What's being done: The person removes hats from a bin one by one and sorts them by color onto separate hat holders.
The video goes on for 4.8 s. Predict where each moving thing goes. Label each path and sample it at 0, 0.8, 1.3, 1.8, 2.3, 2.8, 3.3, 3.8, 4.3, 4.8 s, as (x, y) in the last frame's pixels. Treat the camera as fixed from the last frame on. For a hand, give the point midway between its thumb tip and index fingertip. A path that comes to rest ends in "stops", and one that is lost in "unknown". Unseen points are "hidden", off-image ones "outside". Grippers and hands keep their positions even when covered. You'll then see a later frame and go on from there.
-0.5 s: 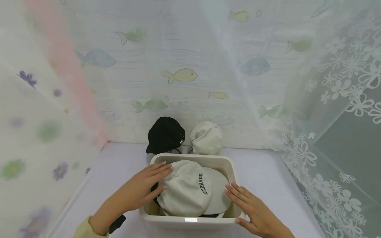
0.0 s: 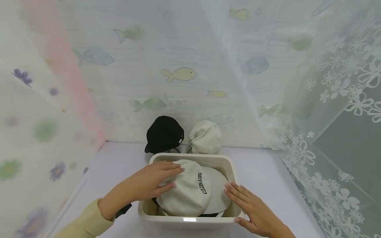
white Colorado baseball cap: (191, 188) (191, 189) (190, 189) (192, 187) (192, 178) (194, 164) (207, 137) (214, 117) (211, 128) (210, 138)
left hand: (178, 178) (177, 187) (178, 187) (183, 181) (188, 167) (196, 144) (211, 114) (222, 98) (219, 110) (217, 122)

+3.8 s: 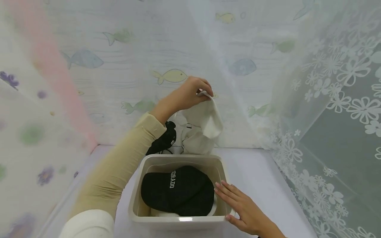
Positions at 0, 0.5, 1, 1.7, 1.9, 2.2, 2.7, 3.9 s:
white Colorado baseball cap: (202, 118) (201, 129) (201, 139) (202, 139) (202, 138) stops
left hand: (210, 99) (208, 111) (207, 123) (210, 121) (208, 116) (190, 113) (178, 126) (181, 121)
right hand: (219, 202) (218, 202) (218, 202) (218, 202) (218, 200) (232, 181) (241, 146) (225, 146)

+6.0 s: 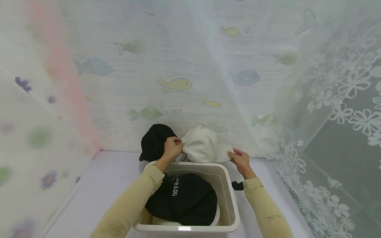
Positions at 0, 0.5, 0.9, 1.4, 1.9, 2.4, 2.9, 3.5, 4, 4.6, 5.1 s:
left hand: (182, 142) (181, 143) (181, 146) (182, 147) (180, 148) (176, 145) (165, 161) (154, 184) (151, 199) stops
right hand: (228, 150) (226, 151) (225, 154) (225, 156) (226, 154) (228, 150) (219, 160) (203, 186) (205, 193) (203, 190) (202, 189)

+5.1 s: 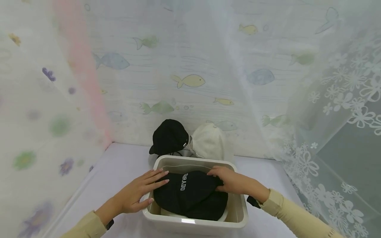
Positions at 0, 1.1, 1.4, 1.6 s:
black Colorado baseball cap: (191, 194) (194, 194) (198, 192) (203, 186)
right hand: (209, 183) (205, 184) (206, 177) (207, 169)

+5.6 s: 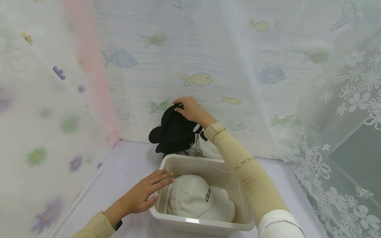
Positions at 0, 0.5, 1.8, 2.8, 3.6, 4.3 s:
black Colorado baseball cap: (174, 127) (172, 135) stops
left hand: (165, 186) (166, 186) (137, 145) (148, 149) stops
right hand: (172, 107) (170, 117) (192, 127) (190, 123) (191, 128) (191, 132)

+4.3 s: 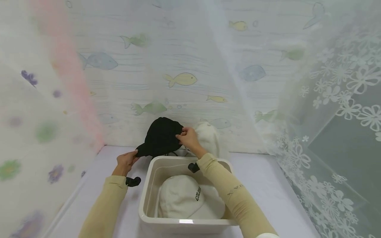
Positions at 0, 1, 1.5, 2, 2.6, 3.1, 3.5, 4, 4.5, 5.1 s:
left hand: (135, 152) (125, 147) (145, 150) (162, 167) (171, 177) (175, 182) (171, 181) (170, 182) (175, 179) (178, 176)
right hand: (178, 132) (187, 137) (205, 171) (219, 193) (228, 206) stops

